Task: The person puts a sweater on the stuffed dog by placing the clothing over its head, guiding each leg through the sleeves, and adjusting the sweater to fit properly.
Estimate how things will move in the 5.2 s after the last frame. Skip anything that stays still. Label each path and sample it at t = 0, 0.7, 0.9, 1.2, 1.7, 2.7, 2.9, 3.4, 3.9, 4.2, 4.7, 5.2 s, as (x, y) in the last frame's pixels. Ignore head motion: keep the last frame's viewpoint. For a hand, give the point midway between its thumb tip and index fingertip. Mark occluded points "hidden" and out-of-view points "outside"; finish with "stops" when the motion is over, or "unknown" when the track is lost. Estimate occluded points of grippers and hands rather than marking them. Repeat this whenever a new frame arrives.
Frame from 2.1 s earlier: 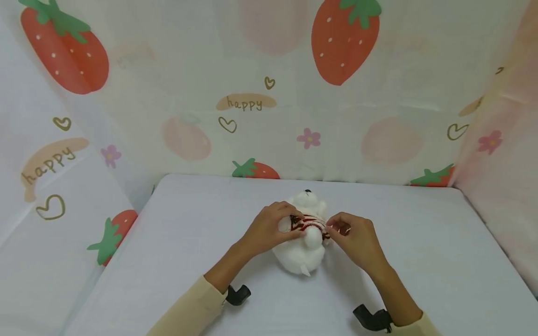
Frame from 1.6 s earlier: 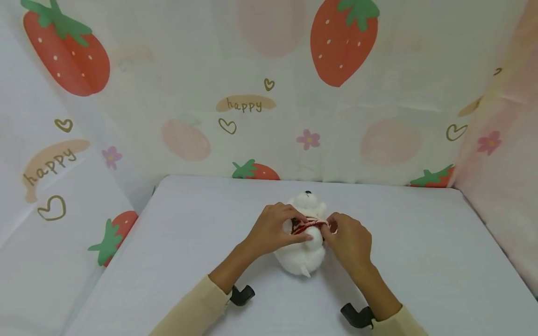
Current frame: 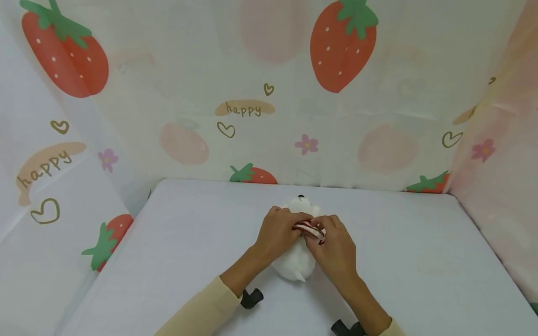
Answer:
left hand: (301, 218) (300, 226) (298, 230) (296, 234) (305, 233) (305, 224) (301, 223) (296, 222) (287, 232) (287, 234) (299, 231) (299, 234)
right hand: (304, 226) (310, 225) (313, 225) (314, 225) (317, 229) (314, 229) (324, 224) (307, 219) (311, 216) (310, 219) (309, 221) (316, 217)

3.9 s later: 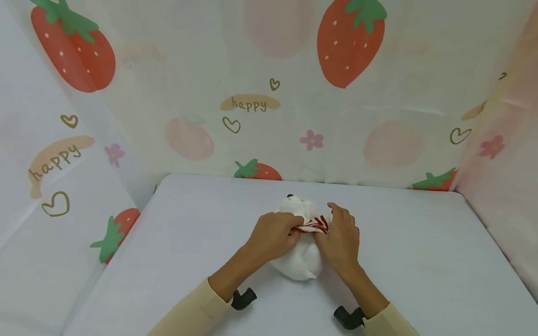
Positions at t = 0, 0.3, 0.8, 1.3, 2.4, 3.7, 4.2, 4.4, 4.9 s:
red and white striped sweater: (314, 225) (314, 226) (316, 226) (315, 230) (318, 236) (316, 238) (305, 236) stops
left hand: (292, 227) (292, 229) (303, 227) (303, 230) (305, 240) (307, 239) (276, 217) (283, 222) (287, 224)
right hand: (316, 212) (315, 216) (314, 217) (321, 213) (321, 225) (316, 235) (317, 232) (316, 233) (314, 236)

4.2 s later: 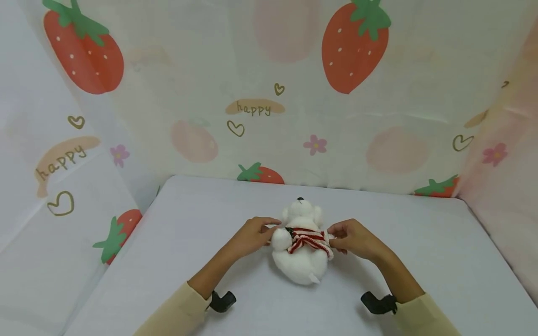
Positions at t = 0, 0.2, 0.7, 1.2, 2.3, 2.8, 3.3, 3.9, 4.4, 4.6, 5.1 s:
left hand: (279, 221) (286, 226) (289, 228) (289, 228) (286, 224) (285, 223) (285, 228) (284, 224) (284, 220) (284, 219) (279, 230)
right hand: (319, 236) (319, 237) (316, 240) (315, 241) (318, 244) (316, 228) (317, 234) (321, 227) (321, 224) (321, 221) (322, 228)

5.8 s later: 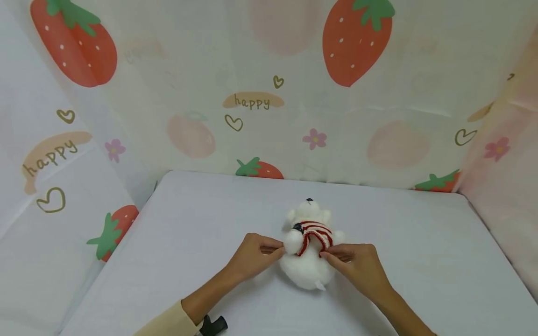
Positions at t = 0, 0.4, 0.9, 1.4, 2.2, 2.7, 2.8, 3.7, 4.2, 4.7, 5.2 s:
left hand: (282, 244) (292, 247) (291, 247) (277, 240) (270, 251) (273, 247) (273, 245) (280, 234) (282, 235) (281, 235) (279, 223)
right hand: (317, 250) (320, 250) (320, 251) (331, 248) (324, 257) (330, 229) (326, 229) (316, 234) (317, 235) (317, 234) (326, 230)

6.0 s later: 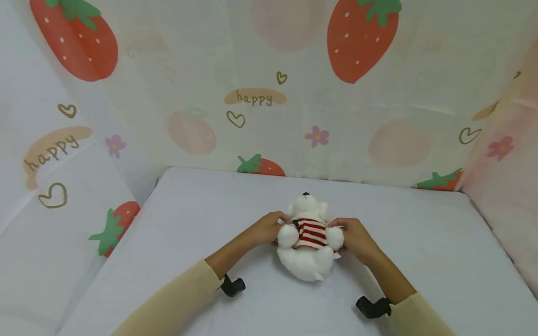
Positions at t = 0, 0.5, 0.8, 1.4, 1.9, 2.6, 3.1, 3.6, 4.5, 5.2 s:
white stuffed dog: (308, 239) (304, 235) (310, 215) (306, 232) (305, 232) (305, 231) (305, 231) (307, 233) stops
red and white striped sweater: (311, 233) (304, 235) (305, 232) hidden hidden (316, 253) (317, 250) (322, 240) (331, 224) (287, 247)
left hand: (288, 221) (290, 220) (293, 210) (291, 229) (294, 222) (292, 219) (291, 221) (294, 224) (288, 215) (286, 213)
right hand: (319, 227) (313, 229) (313, 218) (318, 231) (319, 238) (321, 234) (318, 239) (312, 247) (313, 215) (312, 218)

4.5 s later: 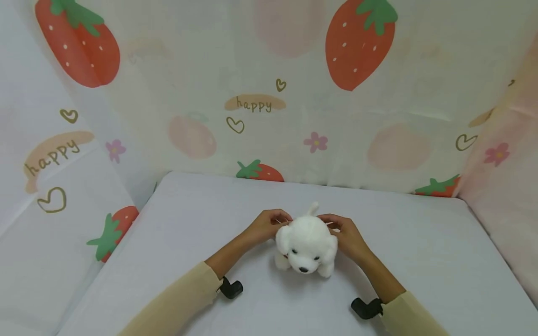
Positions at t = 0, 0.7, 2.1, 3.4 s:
red and white striped sweater: (330, 229) (286, 252) (290, 226) (293, 227)
left hand: (287, 219) (285, 218) (278, 227) (290, 258)
right hand: (312, 220) (311, 223) (321, 236) unknown

